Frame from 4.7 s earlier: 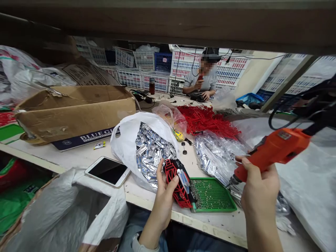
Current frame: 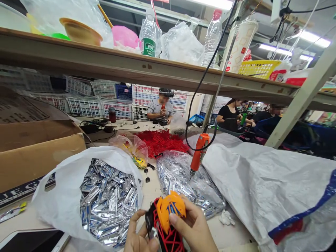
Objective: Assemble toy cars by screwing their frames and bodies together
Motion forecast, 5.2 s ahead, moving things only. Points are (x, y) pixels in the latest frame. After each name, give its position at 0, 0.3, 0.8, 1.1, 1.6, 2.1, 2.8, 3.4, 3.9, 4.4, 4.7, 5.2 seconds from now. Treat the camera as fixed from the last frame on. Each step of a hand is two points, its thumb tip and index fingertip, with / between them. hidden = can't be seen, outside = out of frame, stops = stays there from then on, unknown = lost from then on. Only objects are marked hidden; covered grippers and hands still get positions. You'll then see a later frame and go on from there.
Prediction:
orange electric screwdriver: (200, 152) (200, 152) (200, 152) (200, 152) (200, 152) (200, 152) (200, 152) (202, 156) (203, 180) (203, 184) (203, 183) (200, 196)
red toy car lattice frame: (168, 237) (162, 241) (158, 249) outside outside outside outside outside outside outside stops
orange toy car hood: (171, 209) (163, 214) (160, 225) (166, 215) (166, 218) (159, 225) (152, 227) (144, 235) stops
black toy car interior piece: hidden hidden hidden hidden (158, 250) outside outside outside outside outside stops
right hand: (171, 213)/(165, 204) (161, 224)/(156, 222) (161, 234)/(154, 207) (165, 223)/(163, 204) (166, 221)/(166, 200) (160, 230)/(158, 204) (195, 176)/(195, 176) (199, 160)/(196, 153) (187, 189)/(186, 188) (187, 191)/(186, 190) (187, 190)/(186, 189) (181, 202)/(177, 202)

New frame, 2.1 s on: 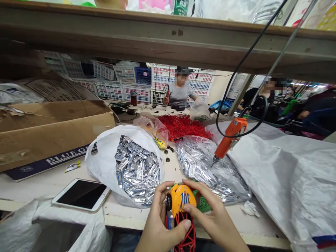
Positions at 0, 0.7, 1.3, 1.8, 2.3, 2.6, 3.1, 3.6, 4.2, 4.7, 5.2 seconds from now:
orange electric screwdriver: (229, 138) (229, 138) (237, 143) (236, 168) (234, 171) (235, 171) (239, 182) (232, 190) (246, 178) (243, 179) (237, 180)
red toy car lattice frame: (183, 232) (177, 232) (169, 234) (171, 230) (171, 232) (171, 233) (171, 232) (171, 234) stops
orange toy car hood: (183, 199) (176, 198) (168, 203) (169, 202) (170, 203) (170, 203) (168, 202) (168, 204) stops
black toy car interior piece: (180, 224) (177, 226) (169, 228) (171, 225) (171, 227) (171, 228) (171, 228) (171, 230) stops
left hand: (187, 219)/(171, 185) (174, 198)/(168, 183) (169, 201)/(165, 191) (170, 199)/(167, 192) (170, 199)/(167, 192) (172, 201)/(166, 193) (169, 199)/(164, 192) (169, 203)/(165, 198) (169, 201)/(165, 191) (169, 201)/(165, 194) (169, 203)/(165, 196)
right hand: (184, 203)/(182, 182) (222, 163)/(221, 163) (234, 146)/(226, 140) (215, 174)/(212, 173) (214, 176)/(211, 174) (213, 174)/(212, 173) (214, 184)/(208, 183) (209, 190)/(203, 189) (223, 177)/(219, 176) (217, 180)/(214, 179) (229, 172)/(223, 174)

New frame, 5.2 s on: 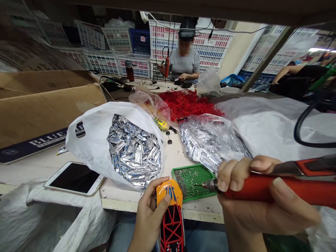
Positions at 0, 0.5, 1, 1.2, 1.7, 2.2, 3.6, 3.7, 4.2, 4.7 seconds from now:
orange electric screwdriver: (286, 185) hidden hidden hidden (309, 171) (289, 172) hidden hidden hidden (207, 173)
red toy car lattice frame: (172, 225) (172, 226) (173, 227) (173, 226) (173, 227) (173, 226) (173, 230) (173, 231) (174, 232) (174, 229)
black toy car interior piece: (172, 220) (172, 222) (173, 222) (173, 222) (173, 223) (173, 222) (173, 236) (173, 237) (174, 238) (174, 235)
left hand: (170, 191)/(166, 182) (171, 192)/(167, 182) (170, 192)/(168, 180) (167, 193)/(166, 180) (173, 191)/(167, 179) (172, 191)/(166, 179) (174, 198)/(170, 179) stops
right hand: (272, 170)/(256, 171) (225, 173)/(215, 168) (207, 181)/(202, 183) (215, 186)/(209, 185) (247, 167)/(239, 163) (240, 171)/(235, 167) (211, 189)/(204, 183) (208, 190)/(201, 186) (214, 180)/(204, 172) (204, 169)/(199, 165)

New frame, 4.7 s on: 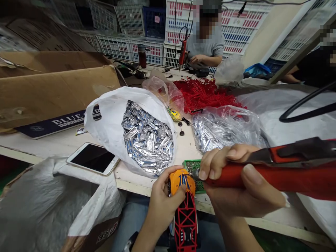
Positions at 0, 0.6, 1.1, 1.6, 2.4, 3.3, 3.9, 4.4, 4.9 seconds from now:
orange electric screwdriver: hidden (307, 170) (312, 169) (323, 103) stops
red toy car lattice frame: (185, 217) (183, 218) (204, 236) (197, 230) (225, 243) (202, 221) (223, 179) (234, 205) (213, 209)
orange toy car hood: (182, 182) (179, 184) (209, 247) (200, 239) outside (235, 189) (231, 191) (266, 183) (231, 227)
black toy car interior piece: (185, 223) (183, 223) (183, 210) (183, 202) (194, 223) (205, 193) (208, 197) (159, 169) (158, 165)
left hand: (188, 187)/(182, 171) (183, 191)/(177, 171) (187, 231)/(180, 233) (174, 222)/(184, 236) (183, 243)/(183, 235) (192, 204)/(199, 211) (194, 214)/(195, 217) (155, 154)/(148, 148) (233, 236)/(220, 222)
right hand: (244, 165)/(234, 159) (288, 155)/(272, 148) (282, 159)/(284, 150) unknown

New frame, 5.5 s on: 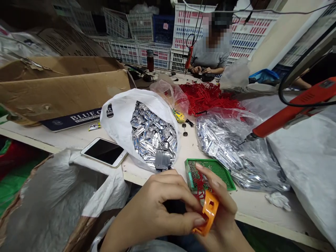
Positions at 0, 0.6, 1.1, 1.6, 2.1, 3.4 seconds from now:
red toy car lattice frame: (201, 193) (198, 197) (196, 173) (184, 183) (187, 214) (173, 213)
orange toy car hood: (208, 213) (205, 221) (206, 193) (179, 186) (182, 185) (176, 195)
left hand: (211, 222)/(207, 221) (195, 218)/(196, 224) (201, 228)/(186, 165) (178, 211)/(176, 163) (172, 196)/(184, 166) (160, 214)/(180, 182)
right hand: (188, 213)/(208, 184) (204, 235)/(201, 206) (210, 205)/(222, 202) (198, 202)/(193, 186) (199, 179)/(193, 177) (194, 185)/(186, 189)

